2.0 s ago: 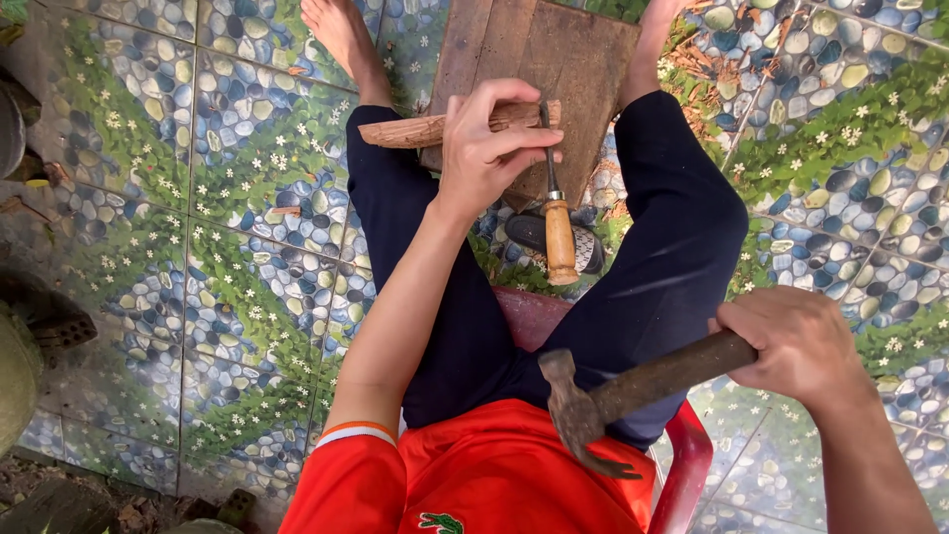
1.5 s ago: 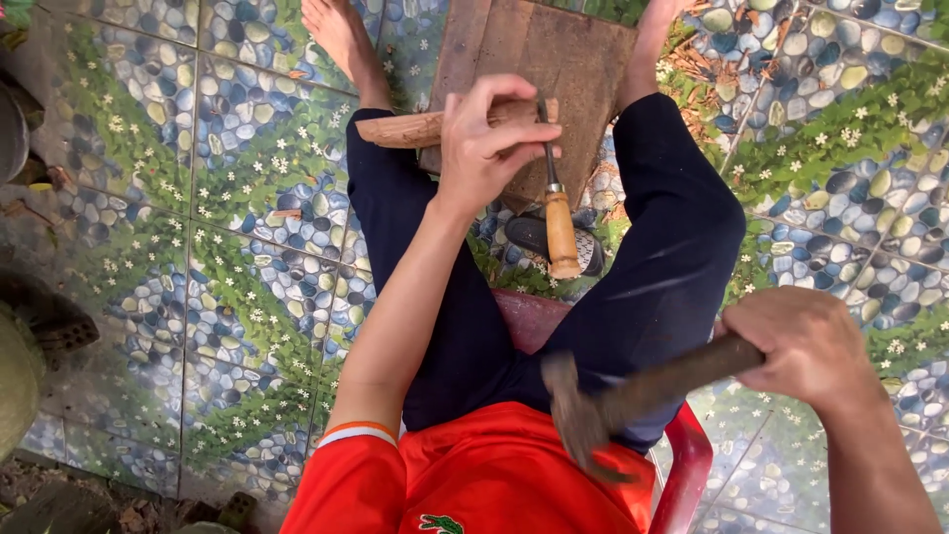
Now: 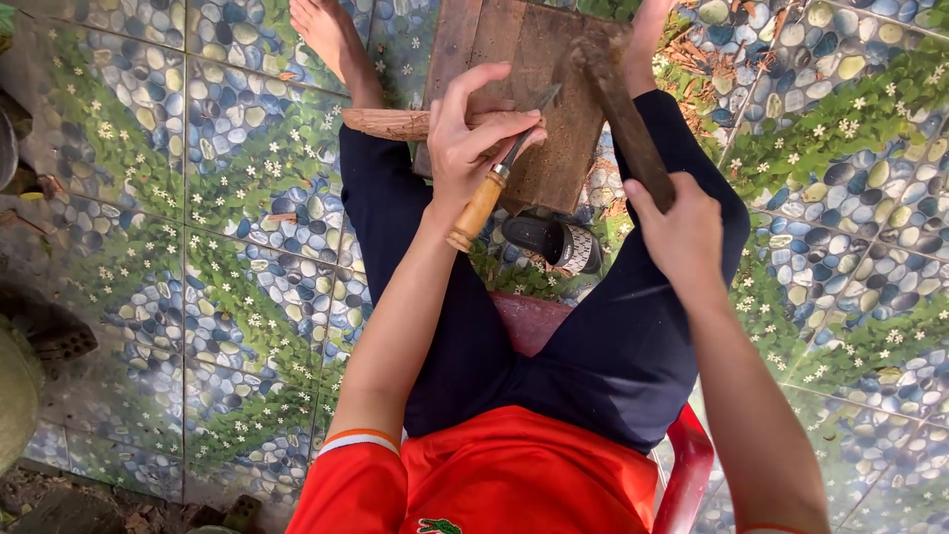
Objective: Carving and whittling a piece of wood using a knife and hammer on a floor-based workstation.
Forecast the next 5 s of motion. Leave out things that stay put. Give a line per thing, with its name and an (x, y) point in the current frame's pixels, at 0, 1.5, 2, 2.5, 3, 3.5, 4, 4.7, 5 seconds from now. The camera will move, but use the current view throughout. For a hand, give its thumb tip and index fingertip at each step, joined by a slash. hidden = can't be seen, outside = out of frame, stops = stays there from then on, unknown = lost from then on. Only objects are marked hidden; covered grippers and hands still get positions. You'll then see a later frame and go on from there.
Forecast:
claw hammer: (626, 119) (583, 98) stops
wooden-handled chisel: (500, 172) (565, 211) (658, 157) (672, 196) (755, 226) (778, 244) (759, 252) (714, 286) (718, 282)
carved wooden board: (437, 125) (451, 135) (454, 136) (594, 234) (658, 282) (681, 290) (672, 305) (633, 333) (617, 337)
left hand: (547, 133)/(538, 117) (533, 143)/(503, 114) (534, 147)/(518, 125) (613, 262)/(598, 224) (661, 334)/(666, 293) (657, 331)/(665, 314) (647, 324)/(634, 320) (574, 361)/(592, 351) (513, 272)/(525, 275)
right hand: (631, 186)/(662, 193) (571, 227)/(548, 241) (635, 170)/(616, 175) (614, 247)/(642, 187) (683, 297)/(712, 244) (696, 297)/(739, 253) (684, 307)/(724, 266) (642, 330)/(691, 295) (652, 325)/(690, 294)

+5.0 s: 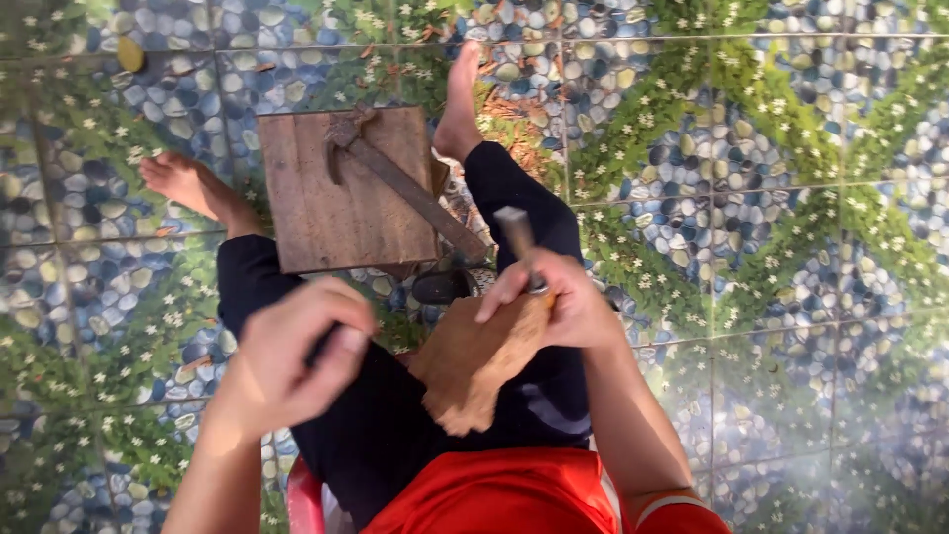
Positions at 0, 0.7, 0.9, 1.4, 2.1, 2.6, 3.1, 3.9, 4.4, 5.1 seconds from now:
wooden-handled chisel: (534, 279) (587, 212) (582, 214) (567, 202) (558, 218) (563, 211) (553, 203) (513, 239) (582, 239) (505, 253)
carved wooden board: (474, 356) (518, 285) (507, 291) (482, 267) (465, 291) (476, 269) (407, 249) (334, 253) (318, 257) (320, 245)
left hand: (345, 334)/(355, 333) (508, 375)/(471, 289) (505, 343)/(483, 302) (476, 313)/(441, 248) (430, 278)/(417, 253) (425, 284)/(425, 277) (448, 320)/(470, 324) (342, 279)/(306, 247) (351, 202)/(344, 203) (371, 235)/(365, 216)
right hand: (501, 334)/(516, 296) (545, 262)/(565, 229) (539, 266)/(561, 232) (534, 256)/(547, 226) (524, 249)/(528, 226) (523, 252)/(521, 225) (539, 272)/(530, 234) (514, 237)/(488, 236) (572, 248)/(574, 219) (510, 286)/(513, 251)

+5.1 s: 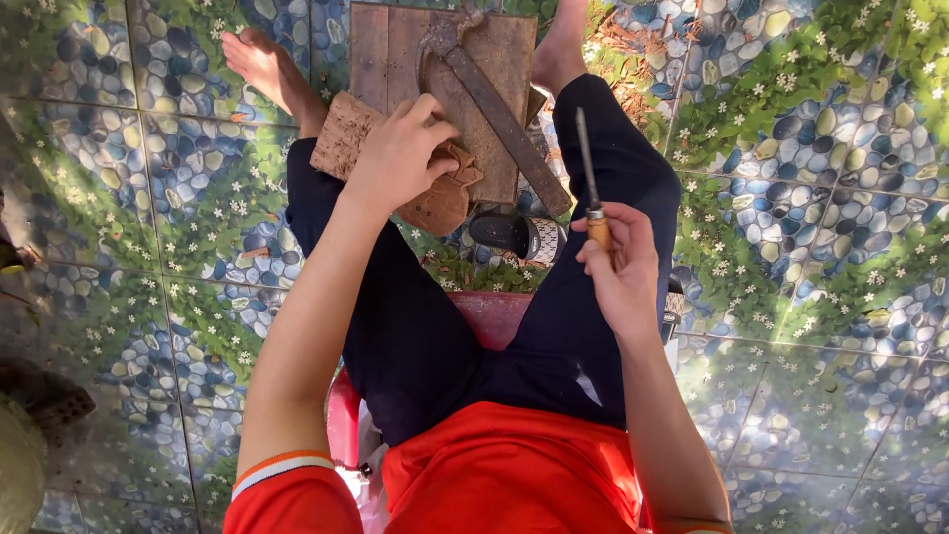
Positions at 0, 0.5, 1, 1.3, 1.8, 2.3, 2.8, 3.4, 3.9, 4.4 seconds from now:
wooden-handled chisel: (595, 212) (539, 169) (418, 139) (433, 104) (478, 120) (476, 161) (444, 142) (546, 205) (528, 185) (504, 182)
left hand: (450, 163)/(448, 141) (482, 173)/(486, 115) (460, 119)/(437, 119) (466, 103)/(470, 87) (525, 119)/(498, 99) (509, 184)/(499, 156) (470, 149)/(459, 136) (583, 199)/(562, 199) (586, 177)/(574, 194) (565, 180)/(537, 192)
right hand: (591, 249)/(604, 211) (548, 179)/(568, 162) (544, 151)/(575, 121) (531, 164)/(553, 142) (528, 174)/(542, 148) (523, 172)/(539, 150) (514, 176)/(537, 165) (518, 183)/(541, 163) (520, 174)/(547, 160) (579, 183)/(596, 178)

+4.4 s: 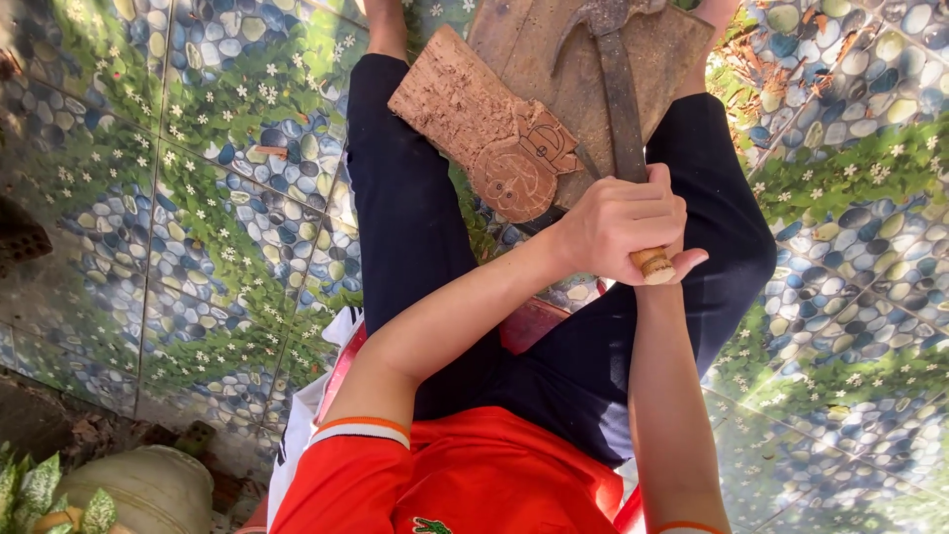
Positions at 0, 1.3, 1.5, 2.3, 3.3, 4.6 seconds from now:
claw hammer: (620, 96) (616, 95) (614, 94) (688, 367) (677, 349) (670, 351)
wooden-handled chisel: (623, 220) (632, 205) (624, 192) (646, 188) (667, 184) (661, 179)
left hand: (696, 251)/(654, 247) (691, 232)/(666, 241) (690, 209)/(655, 228) (698, 214)/(694, 213) (716, 207)/(719, 205) (724, 203)/(713, 200)
right hand: (649, 212)/(665, 211) (716, 149)/(705, 170) (730, 153)/(712, 178) (695, 439)/(635, 443) (690, 425)/(636, 425) (685, 432)/(637, 424)

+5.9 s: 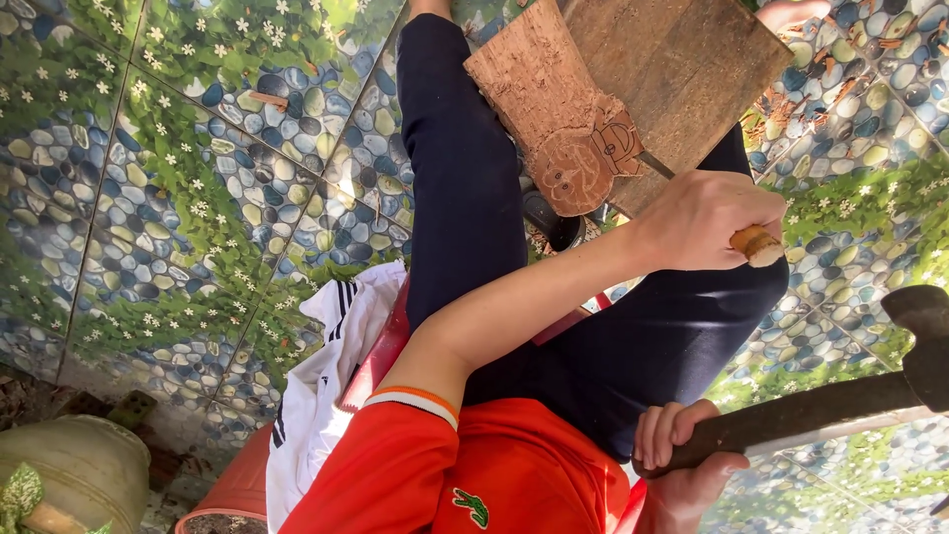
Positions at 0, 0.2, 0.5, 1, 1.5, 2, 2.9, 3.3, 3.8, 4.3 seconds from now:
claw hammer: (823, 411) (807, 402) (846, 485) (776, 384) (801, 411) (735, 336) (778, 401) (763, 388) (817, 427) (814, 422)
left hand: (751, 232)/(757, 233) (762, 230)/(759, 232) (761, 219)/(761, 224) (765, 235)/(753, 238) (759, 216)/(760, 222) (771, 211)/(764, 214) (767, 230)/(765, 230) (755, 220)/(753, 221) (753, 242)/(723, 240) (768, 234)/(738, 229)
right hand: (747, 467)/(682, 444) (721, 454)/(661, 438) (743, 496)/(674, 461) (706, 449)/(650, 427) (706, 460)/(650, 435) (682, 411)/(646, 424) (700, 448)/(646, 429) (703, 447)/(647, 426) (720, 467)/(660, 435) (728, 465)/(664, 436)

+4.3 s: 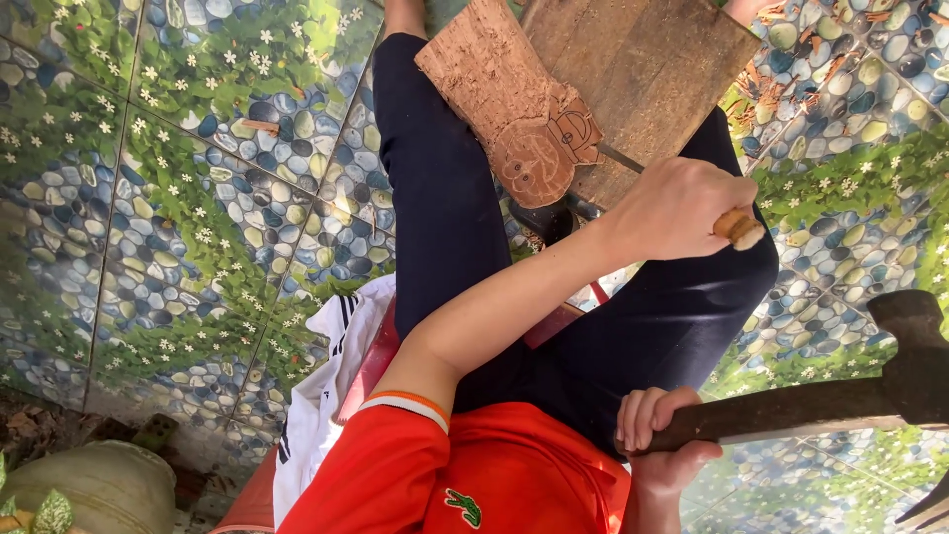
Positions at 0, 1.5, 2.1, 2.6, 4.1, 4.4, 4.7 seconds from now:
claw hammer: (808, 408) (723, 337) (797, 388) (816, 402) (715, 318) (793, 393) (835, 421)
wooden-handled chisel: (679, 193) (681, 181) (681, 165) (682, 185) (671, 162) (672, 160) (657, 161)
left hand: (750, 220)/(720, 218) (730, 205)/(726, 200) (750, 189)/(716, 195) (746, 213)/(735, 217) (723, 178)/(722, 183) (729, 176)/(726, 182) (727, 186)/(705, 189)
right hand: (722, 456)/(662, 430) (679, 410)/(632, 407) (709, 442)/(656, 422) (717, 457)/(662, 431) (685, 399)/(633, 402) (700, 440)/(642, 417) (739, 460)/(680, 423)

